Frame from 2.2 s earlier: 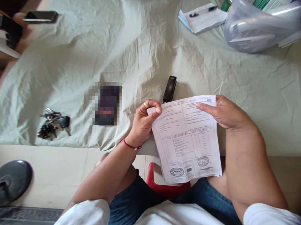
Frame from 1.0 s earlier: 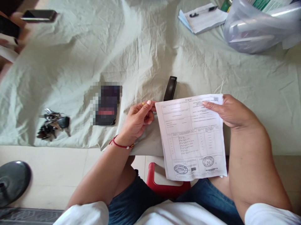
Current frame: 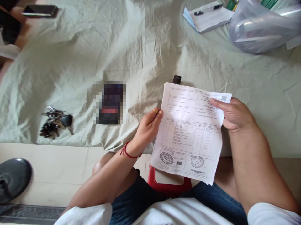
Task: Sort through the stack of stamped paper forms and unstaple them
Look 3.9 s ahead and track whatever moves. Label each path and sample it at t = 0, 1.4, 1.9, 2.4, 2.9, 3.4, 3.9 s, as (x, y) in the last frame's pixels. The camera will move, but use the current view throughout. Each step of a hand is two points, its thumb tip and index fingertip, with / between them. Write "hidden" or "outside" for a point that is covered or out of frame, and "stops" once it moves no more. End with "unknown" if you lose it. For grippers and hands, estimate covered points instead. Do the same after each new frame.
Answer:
stack of stamped paper forms: (190, 132) (186, 134) (186, 144) (185, 149) (190, 153) (193, 154) (190, 144)
left hand: (168, 109)/(164, 120) (161, 103)/(157, 109) (168, 109)/(166, 114) unknown
right hand: (205, 99)/(205, 99) (199, 107)/(197, 112) (204, 104)/(201, 108) (197, 108)/(200, 112) (197, 107)/(202, 110) (200, 107)/(205, 108) (209, 96)/(203, 92)

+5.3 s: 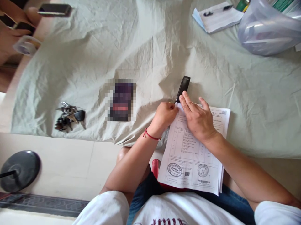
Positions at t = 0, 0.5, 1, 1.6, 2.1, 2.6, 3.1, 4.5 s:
stack of stamped paper forms: (195, 148) (193, 151) (195, 135) (194, 112) (203, 106) (207, 107) (212, 104) (203, 109)
left hand: (178, 110)/(175, 114) (176, 115)/(172, 119) (184, 114)/(178, 115) (165, 90)/(158, 97) (173, 106)/(165, 110) (166, 101)/(162, 105) (162, 98)/(156, 97) (166, 97)/(158, 101)
right hand: (189, 109)/(176, 96) (195, 109)/(179, 98) (225, 90)/(209, 98) (207, 101)/(206, 93) (215, 96)/(217, 90) (223, 94)/(225, 89) (230, 89)/(234, 82) (220, 95)/(222, 90)

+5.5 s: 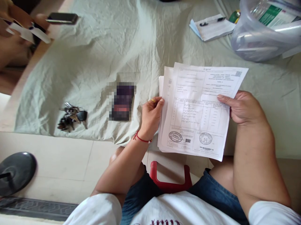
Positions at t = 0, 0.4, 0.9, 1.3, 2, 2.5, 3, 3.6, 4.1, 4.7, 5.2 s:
stack of stamped paper forms: (199, 111) (201, 111) (204, 114) (205, 116) (208, 112) (202, 108) (210, 110) (207, 110) (205, 110) (212, 112) (210, 109)
left hand: (166, 98)/(164, 101) (169, 100)/(161, 104) (170, 102)/(160, 103) (170, 106)/(166, 99) (166, 97)/(166, 101) (171, 95)/(162, 103) (164, 97)/(164, 101) (165, 96)/(165, 102) (170, 96)/(164, 103) (168, 95)/(162, 103) (168, 94)/(163, 103)
right hand: (214, 97)/(215, 90) (216, 98)/(219, 91) (218, 94)/(221, 87) (220, 91)/(220, 85) (223, 89)/(224, 84) (216, 93)/(220, 88) (221, 88)/(228, 81) (217, 87)/(223, 79) (216, 88)/(222, 80) (239, 80)/(244, 78) (230, 83)/(234, 79)

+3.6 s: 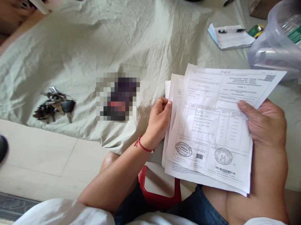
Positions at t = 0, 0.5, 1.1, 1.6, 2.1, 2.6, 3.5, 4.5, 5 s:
stack of stamped paper forms: (217, 126) (215, 125) (223, 129) (221, 126) (214, 128) (212, 129) (211, 128) (204, 124) (203, 121)
left hand: (171, 101)/(170, 107) (178, 102)/(170, 109) (175, 100)/(167, 108) (176, 100)/(168, 108) (176, 101)/(170, 108) (175, 101)/(171, 108) (183, 101)/(177, 109) (179, 97)/(176, 103) (177, 99)/(172, 109)
right hand: (234, 102)/(239, 94) (231, 103)/(238, 95) (260, 99)/(263, 97) (248, 101)/(251, 96) (238, 102)/(241, 99) (236, 102)/(239, 101) (231, 103)/(234, 104) (225, 108)/(229, 104) (227, 106)/(230, 104)

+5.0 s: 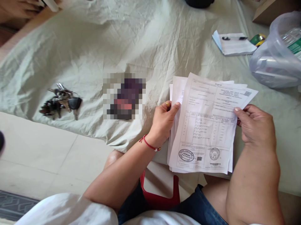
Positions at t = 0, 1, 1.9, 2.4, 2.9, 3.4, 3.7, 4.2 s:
left hand: (184, 100)/(178, 110) (180, 101)/(178, 108) (177, 98)/(178, 107) (183, 94)/(178, 108) (178, 100)/(177, 109) (180, 99)/(177, 108) (176, 101)/(177, 109) (177, 98)/(176, 110)
right hand: (231, 110)/(233, 108) (231, 109)/(235, 109) (240, 106)/(243, 109) (236, 104)/(240, 108) (235, 105)/(240, 107) (241, 105)/(247, 104) (239, 105)/(244, 104) (235, 105)/(240, 104)

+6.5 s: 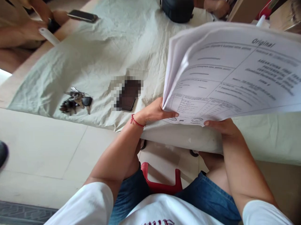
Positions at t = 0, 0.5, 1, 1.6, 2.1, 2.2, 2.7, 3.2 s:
stack of stamped paper forms: (223, 84) (220, 78) (212, 77) (195, 122) (195, 135) stops
left hand: (179, 118)/(179, 106) (179, 108)/(176, 105) (185, 103)/(188, 102) (189, 102)/(188, 113) (183, 103)/(180, 95) (185, 104)/(182, 99) (188, 99)/(182, 107) (194, 113)/(190, 97)
right hand: (202, 121)/(204, 106) (202, 110)/(203, 98) unknown

